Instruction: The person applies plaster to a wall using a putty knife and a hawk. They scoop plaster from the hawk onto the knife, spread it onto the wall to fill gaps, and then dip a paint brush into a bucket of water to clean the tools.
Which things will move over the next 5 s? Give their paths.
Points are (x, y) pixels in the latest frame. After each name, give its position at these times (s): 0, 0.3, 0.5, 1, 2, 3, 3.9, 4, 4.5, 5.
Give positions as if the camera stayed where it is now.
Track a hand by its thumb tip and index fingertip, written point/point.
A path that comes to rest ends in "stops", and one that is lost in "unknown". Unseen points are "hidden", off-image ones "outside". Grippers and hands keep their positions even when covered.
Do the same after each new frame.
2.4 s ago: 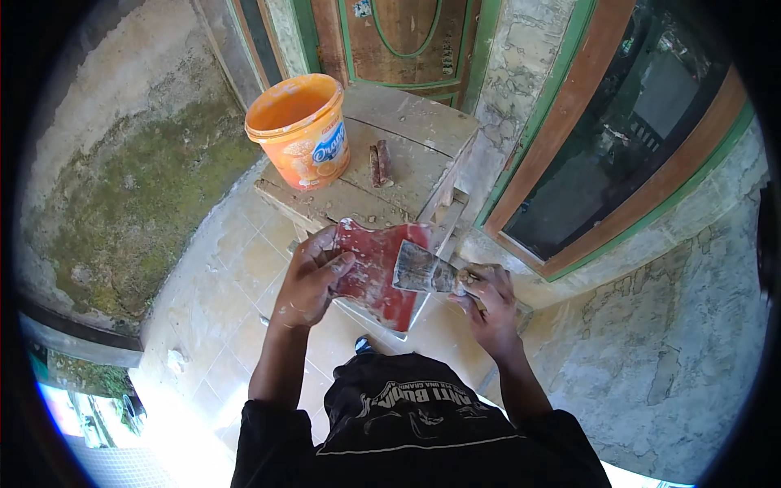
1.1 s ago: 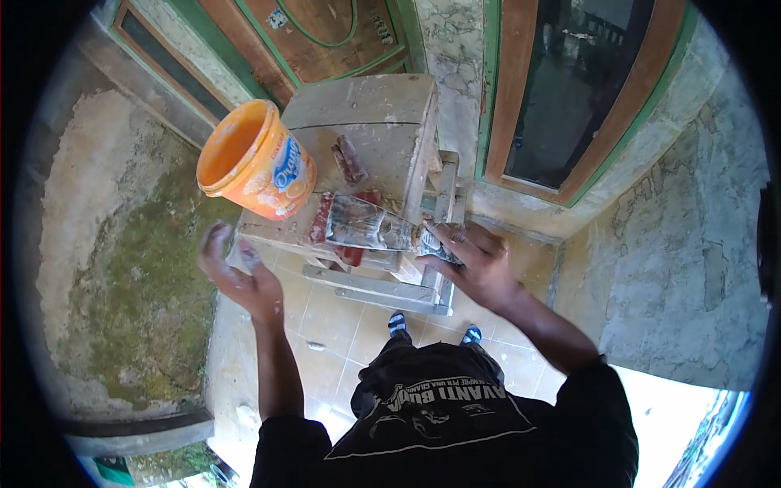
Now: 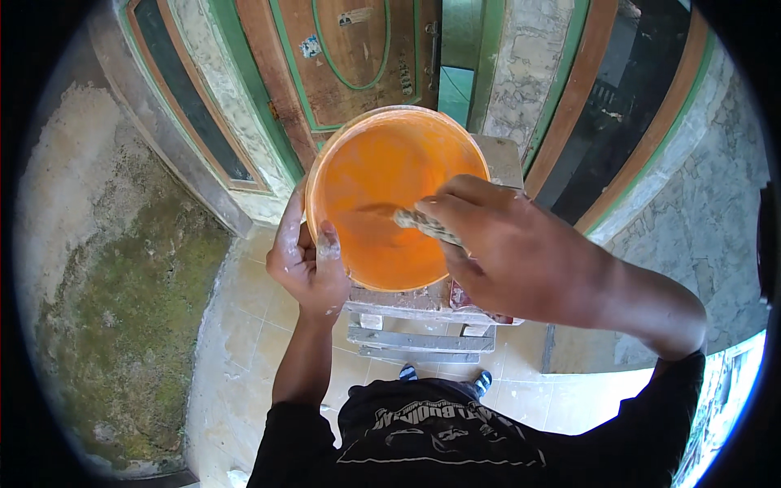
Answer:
orange plastic bucket: (398, 198) (397, 205) (395, 214) (354, 235) (354, 234) (350, 242) (342, 248) (342, 249) (342, 258) (363, 254)
metal putty knife: (409, 220) (373, 173) (355, 216) (388, 212) (396, 204) (387, 229) (345, 296) (342, 293) (407, 266) (427, 265)
left hand: (328, 216)/(302, 176) (327, 238)/(296, 190) (325, 246)/(292, 200) (298, 261)/(269, 221) (318, 299)/(285, 256) (315, 312)/(277, 270) (324, 328)/(286, 293) (316, 336)/(269, 300) (298, 324)/(256, 283) (314, 289)/(281, 256)
right hand: (462, 256)/(430, 206) (425, 232)/(395, 188) (413, 270)/(384, 244) (434, 260)/(414, 237) (415, 250)/(417, 215) (424, 282)/(412, 241) (358, 320)/(363, 292) (358, 320)/(361, 288) (430, 319)/(437, 276) (454, 311)/(459, 278)

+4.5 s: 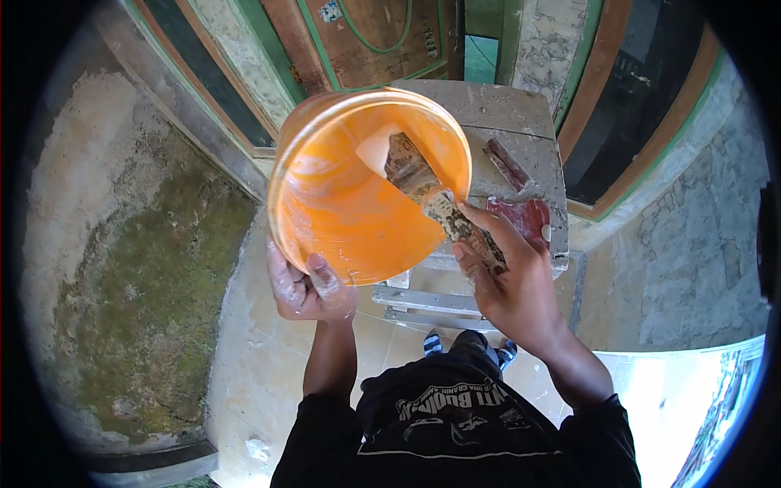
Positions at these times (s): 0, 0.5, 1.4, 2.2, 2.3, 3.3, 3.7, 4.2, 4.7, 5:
orange plastic bucket: (366, 185) (391, 184) (408, 162) stops
red plastic plaster spreader: (521, 221) (521, 221) (521, 221) (521, 221) (521, 221) (529, 233) (541, 233) (554, 235) (600, 250) (664, 294)
metal putty knife: (437, 199) (458, 203) (484, 140) (542, 198) (543, 197) (601, 231) (617, 238) (625, 251) (635, 249) (664, 264)
left hand: (314, 257)/(272, 218) (334, 222)/(300, 191) (316, 200)/(317, 198) (469, 240)/(450, 244) (471, 239)/(447, 241) (483, 233)/(440, 219) (488, 237)/(453, 227) (499, 240)/(470, 232) (518, 253)/(492, 232) (603, 286)/(596, 261)
right hand: (461, 258)/(468, 211) (486, 253)/(492, 218) (547, 159)/(516, 160) (588, 217)/(560, 211) (589, 218)/(562, 215) (631, 252)/(609, 248) (642, 263)/(622, 253) (647, 277)/(629, 269) (653, 291)/(637, 271) (675, 305)/(666, 292)

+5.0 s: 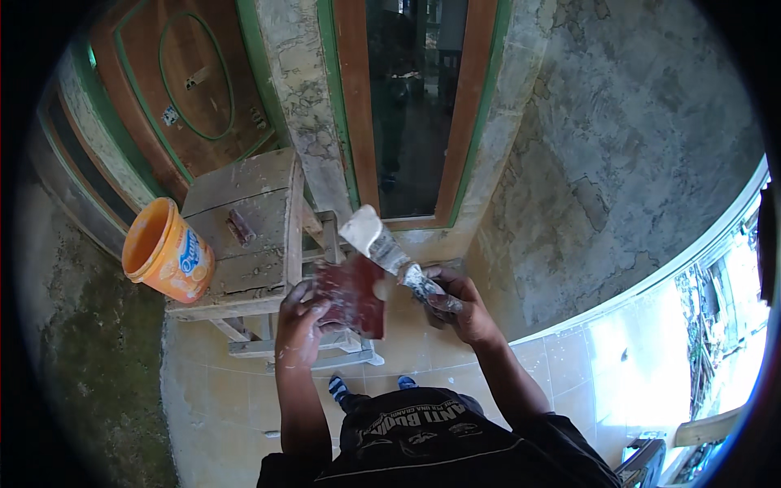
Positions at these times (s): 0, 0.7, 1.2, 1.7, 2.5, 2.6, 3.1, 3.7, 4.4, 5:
red plastic plaster spreader: (350, 295) (445, 302) (448, 308) (455, 307) (487, 338) (483, 351) (442, 348) (416, 350) (369, 398) (380, 354)
metal putty knife: (393, 259) (457, 265) (469, 292) (497, 305) (502, 329) (505, 325) (484, 364) (453, 399) (425, 378) (438, 404)
left hand: (322, 302)/(321, 281) (425, 321)/(427, 296) (428, 332)/(428, 298) (425, 325)/(426, 294) (442, 343)/(438, 315) (445, 346)/(447, 318) (416, 331)/(428, 304) (393, 344)/(394, 315) (363, 373)/(379, 350) (363, 346)/(363, 314)
right hand: (431, 295)/(419, 284) (458, 305)/(461, 281) (465, 318)/(469, 294) (502, 329)/(504, 312) (522, 356)/(502, 365) (522, 357)/(503, 361) (504, 390)/(507, 379) (464, 428)/(448, 427) (435, 410)/(446, 400) (450, 439)/(440, 432)

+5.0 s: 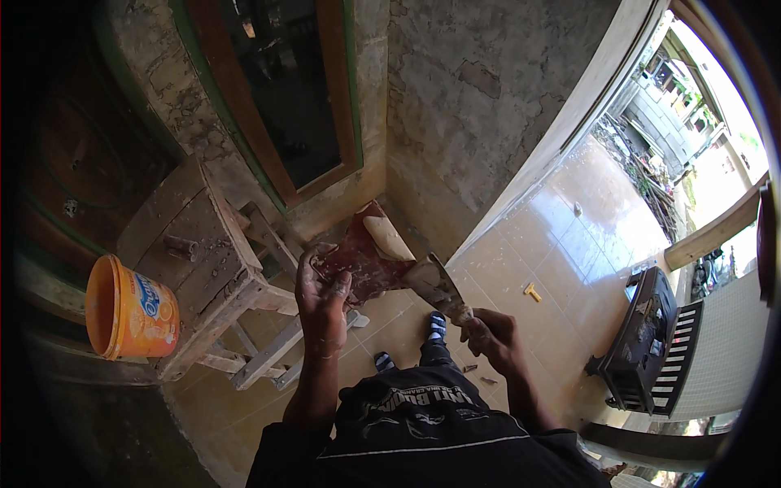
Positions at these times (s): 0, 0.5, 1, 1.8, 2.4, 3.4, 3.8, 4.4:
red plastic plaster spreader: (367, 256) (392, 281) (395, 306) (398, 263) (503, 245) (580, 189) (589, 184) (604, 197)
metal putty knife: (443, 294) (433, 275) (422, 272) (463, 290) (555, 215) (612, 165) (617, 165) (615, 186)
left hand: (346, 273)/(330, 246) (374, 298)/(374, 282) (370, 297)/(373, 274) (379, 280)/(367, 252) (486, 247)/(480, 225) (572, 190)/(568, 173) (582, 184)/(578, 170) (600, 180)/(597, 170)
right hand: (476, 316)/(461, 320) (465, 297)/(447, 310) (453, 296)/(455, 276) (492, 309)/(475, 316) (579, 241)/(555, 259) (625, 192)/(611, 200) (627, 194)/(616, 199) (622, 207)/(630, 193)

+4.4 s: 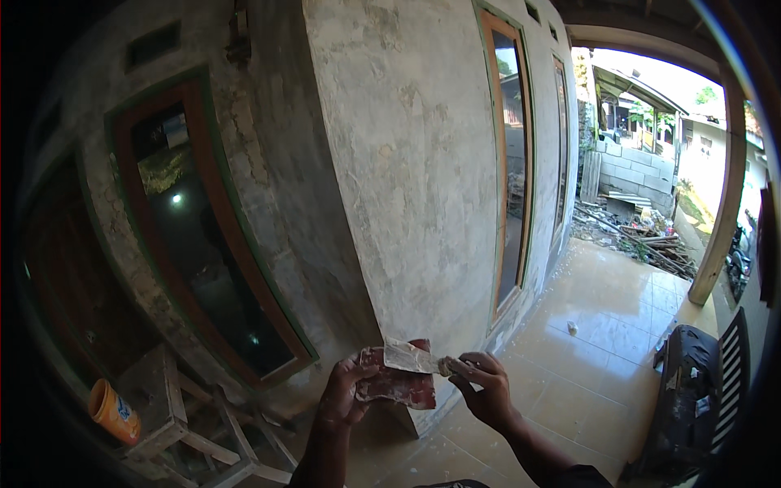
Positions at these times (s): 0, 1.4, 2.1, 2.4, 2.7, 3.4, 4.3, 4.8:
red plastic plaster spreader: (397, 382) (356, 406) (326, 418) (320, 407) (333, 405) (345, 435) (280, 412) (260, 406)
metal putty knife: (423, 361) (400, 395) (391, 404) (385, 415) (387, 410) (355, 400) (361, 419) (304, 412)
left hand: (374, 368)/(385, 355) (344, 420)/(338, 407) (306, 420)/(307, 406) (314, 420)/(301, 408) (330, 417)/(313, 408) (336, 442)/(321, 431) (266, 422)/(256, 410) (252, 410)/(250, 398)
right hand: (453, 378)/(450, 361) (432, 406)/(424, 422) (422, 412)/(414, 398) (419, 417)/(413, 427) (417, 413)/(412, 426) (383, 410)/(380, 415) (388, 423)/(384, 428) (327, 420)/(330, 433)

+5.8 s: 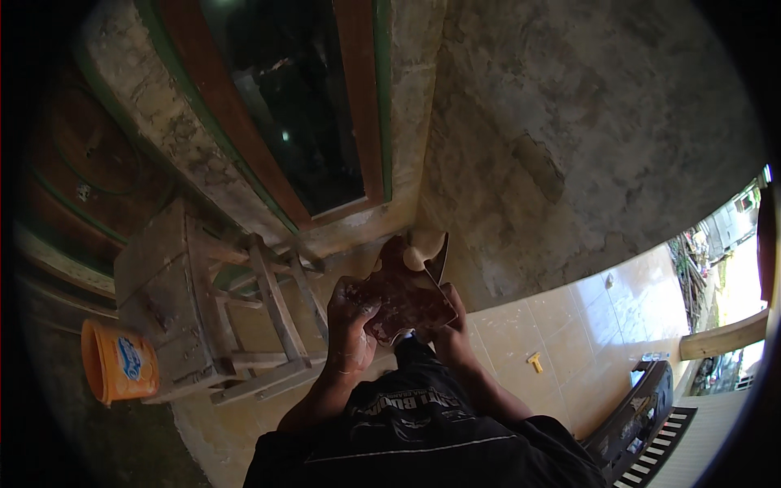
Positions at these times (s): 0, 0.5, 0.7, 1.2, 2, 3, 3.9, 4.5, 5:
red plastic plaster spreader: (404, 294) (407, 211) (409, 199) (396, 193) (385, 242) (417, 178) (425, 181) (410, 241) (397, 244)
metal putty knife: (437, 271) (447, 228) (450, 219) (443, 214) (436, 257) (468, 291) (472, 285) (456, 276) (424, 256)
left hand: (377, 302)/(367, 286) (391, 206)/(385, 186) (394, 193)/(390, 176) (384, 193)/(380, 179) (374, 240)/(375, 236) (423, 189)/(421, 184) (429, 193)/(425, 184) (397, 247)/(399, 247) (382, 243)/(385, 243)
right hand: (425, 314)/(432, 304) (454, 249)/(451, 243) (458, 240)/(453, 235) (446, 230)/(444, 229) (441, 270)/(437, 270) (470, 300)/(466, 302) (472, 295)/(470, 297) (460, 281)/(459, 287) (434, 264)/(430, 269)

